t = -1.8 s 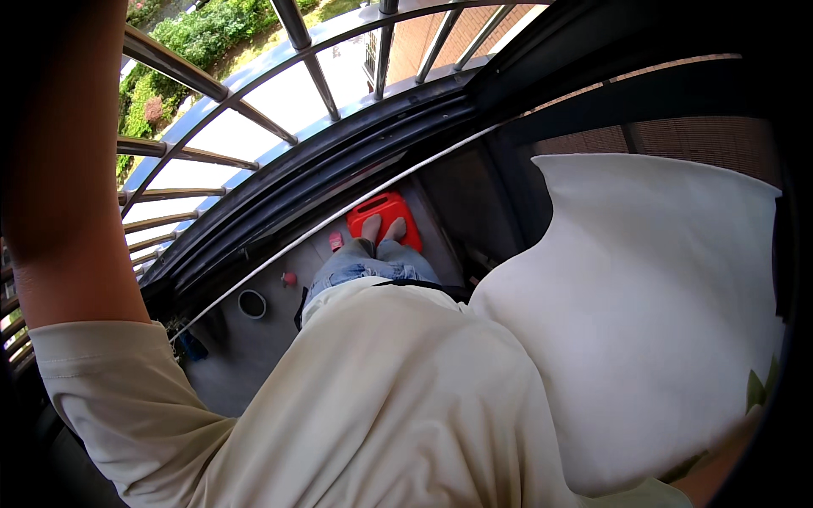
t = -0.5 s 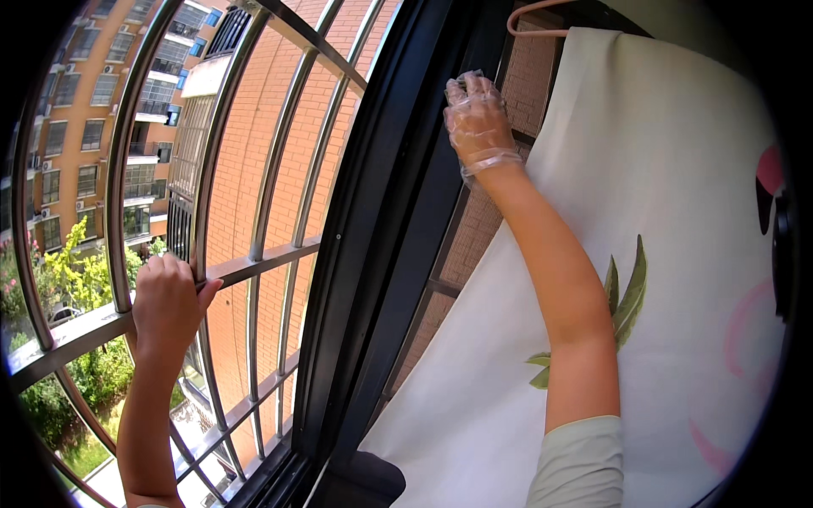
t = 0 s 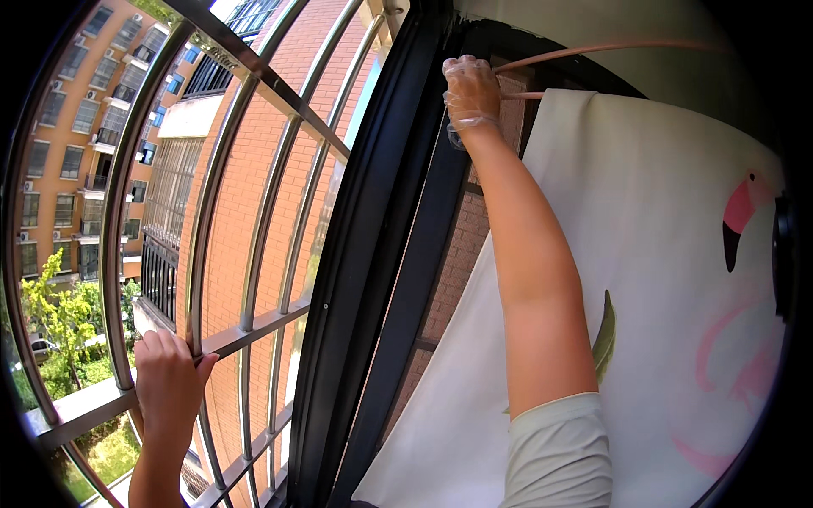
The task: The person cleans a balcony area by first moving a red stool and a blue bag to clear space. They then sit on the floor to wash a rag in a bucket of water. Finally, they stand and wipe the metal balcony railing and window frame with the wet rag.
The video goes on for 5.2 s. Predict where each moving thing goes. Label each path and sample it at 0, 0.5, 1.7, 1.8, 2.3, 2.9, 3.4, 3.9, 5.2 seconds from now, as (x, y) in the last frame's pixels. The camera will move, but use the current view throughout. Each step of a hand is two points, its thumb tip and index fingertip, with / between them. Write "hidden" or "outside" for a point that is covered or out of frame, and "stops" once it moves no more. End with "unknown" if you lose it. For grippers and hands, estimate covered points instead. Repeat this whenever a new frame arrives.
grey-green cleaning rag: hidden (456, 111) hidden hidden (455, 86) (466, 46) (444, 46) hidden (313, 468)
right hand: (455, 74)/(452, 68) (458, 62)/(462, 61) (464, 45)/(467, 23) (460, 43)/(461, 17) (457, 48)/(452, 37) (470, 34)/(466, 32) (447, 52)/(443, 50) (434, 42)/(437, 45) (291, 462)/(298, 461)

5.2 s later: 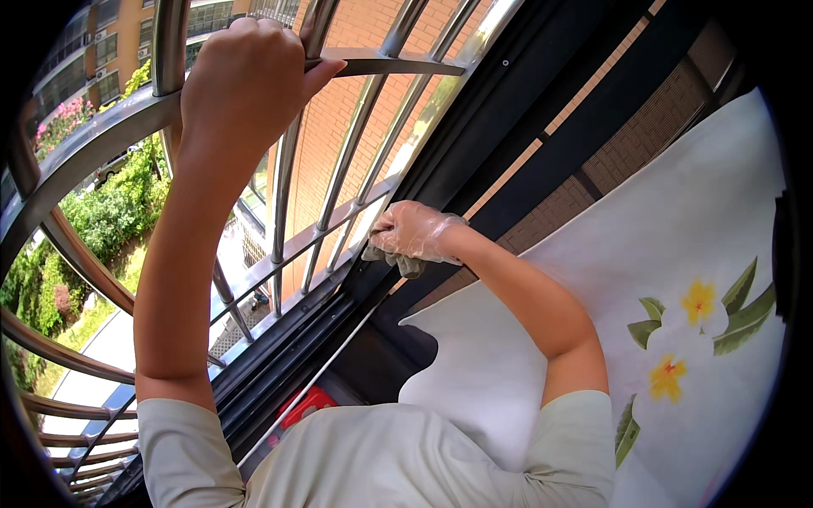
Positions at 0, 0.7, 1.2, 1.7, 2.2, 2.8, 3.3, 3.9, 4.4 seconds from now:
grey-green cleaning rag: (399, 259) (477, 159) (525, 75) (510, 106) (504, 117) (384, 274) (539, 64) (450, 168) (381, 291)
left hand: (328, 64)/(268, 62) (325, 69)/(265, 76) (345, 63)/(278, 70) (333, 79)/(272, 86) (340, 81)/(281, 83) (352, 61)/(283, 66) (351, 65)/(283, 68) (334, 74)/(277, 70) (399, 332)/(399, 297)
right hand: (377, 244)/(384, 246) (469, 147)/(478, 135) (517, 69)/(527, 60) (506, 70)/(512, 68) (498, 78)/(505, 78) (383, 244)/(385, 242) (537, 40)/(546, 38) (440, 125)/(443, 127) (384, 254)/(365, 271)

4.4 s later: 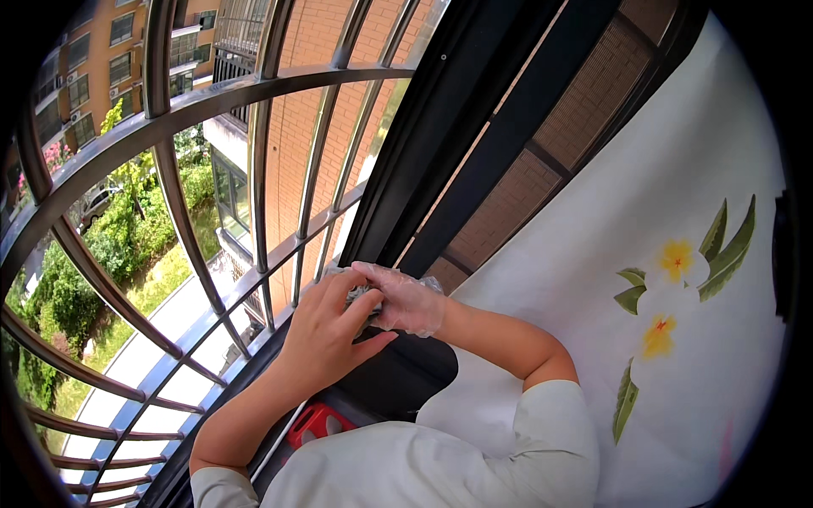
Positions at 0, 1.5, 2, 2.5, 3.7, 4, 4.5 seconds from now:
grey-green cleaning rag: (362, 296) hidden hidden (384, 329) (389, 334) (409, 340) (423, 352)
left hand: (384, 332)/(378, 298) (306, 446)/(302, 441) (310, 442)/(308, 437) (318, 446)/(317, 442) (330, 434)/(329, 430) (327, 437)/(326, 434) (333, 427)/(332, 424)
right hand: (361, 260)/(345, 279) (387, 330)/(380, 321) (410, 346)/(412, 344) (394, 336)/(391, 331) (391, 328)/(388, 325) (418, 338)/(412, 335) (431, 349)/(424, 343)

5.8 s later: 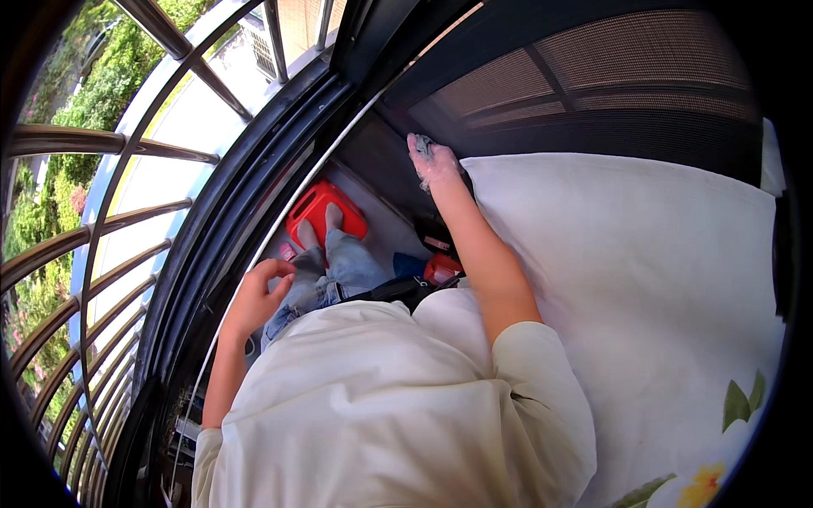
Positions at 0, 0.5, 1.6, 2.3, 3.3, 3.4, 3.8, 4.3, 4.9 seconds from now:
grey-green cleaning rag: (423, 147) (498, 213) (359, 133) (327, 101) (332, 93) (327, 86) (328, 91) (325, 74) (327, 80)
left hand: (291, 279)/(292, 272) (290, 279)/(290, 274) (278, 280)/(278, 272) (276, 258)/(271, 238) (271, 297)/(271, 292) (270, 294)/(271, 288) (276, 299)/(275, 293) (277, 292)/(277, 286) (281, 289)/(281, 282)
right hand: (437, 143)/(431, 134) (519, 217)/(499, 210) (362, 136)/(354, 134) (336, 108)/(332, 97) (344, 90)/(332, 83) (341, 83)/(328, 80) (334, 84)/(322, 89) (336, 75)/(323, 76) (335, 78)/(327, 76)

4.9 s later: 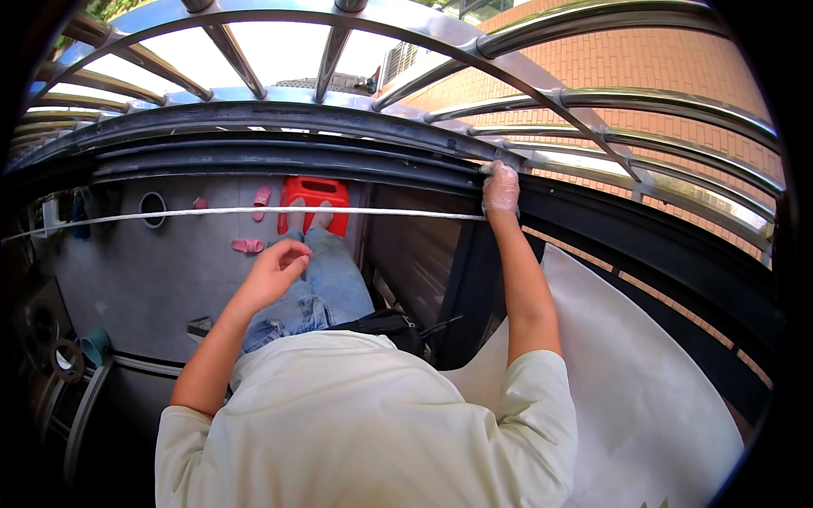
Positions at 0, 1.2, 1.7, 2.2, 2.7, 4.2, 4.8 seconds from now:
grey-green cleaning rag: (488, 170) (463, 165) (473, 170) (459, 166) (460, 164) hidden hidden
left hand: (305, 261)/(308, 254) (296, 262)/(299, 258) (290, 264)/(294, 260) (301, 264)/(304, 256) (291, 263)/(292, 257) (241, 271)/(244, 264) (225, 291)/(226, 285)
right hand: (493, 177)/(492, 169) (469, 174)/(470, 163) (483, 180)/(476, 168) (466, 173)/(465, 161) (468, 168)/(463, 162) (263, 148)/(264, 146) (153, 148)/(156, 149)

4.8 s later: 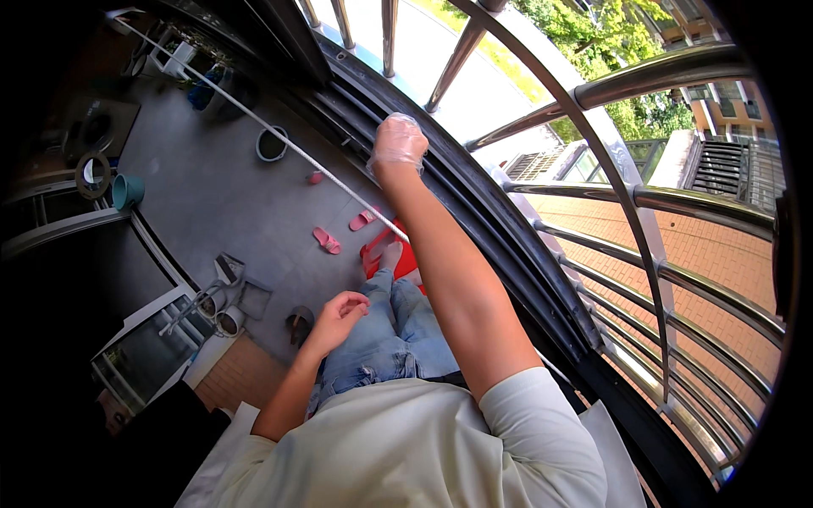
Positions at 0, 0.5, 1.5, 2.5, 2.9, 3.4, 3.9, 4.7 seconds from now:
grey-green cleaning rag: hidden (427, 149) (520, 233) (524, 236) (508, 248) (520, 256) (510, 284) (521, 332)
left hand: (363, 305)/(367, 300) (372, 269)/(375, 263) (512, 216)/(509, 216) (496, 208)/(497, 204) (449, 188)/(451, 180) (454, 199)/(460, 191) (468, 224)/(467, 221) (496, 286)/(499, 290)
right hand: (389, 131)/(389, 134) (439, 146)/(439, 138) (540, 238)/(542, 228) (559, 253)/(552, 244) (565, 293)/(561, 285) (573, 313)/(589, 288) (556, 323)/(561, 317) (545, 368)/(551, 363)

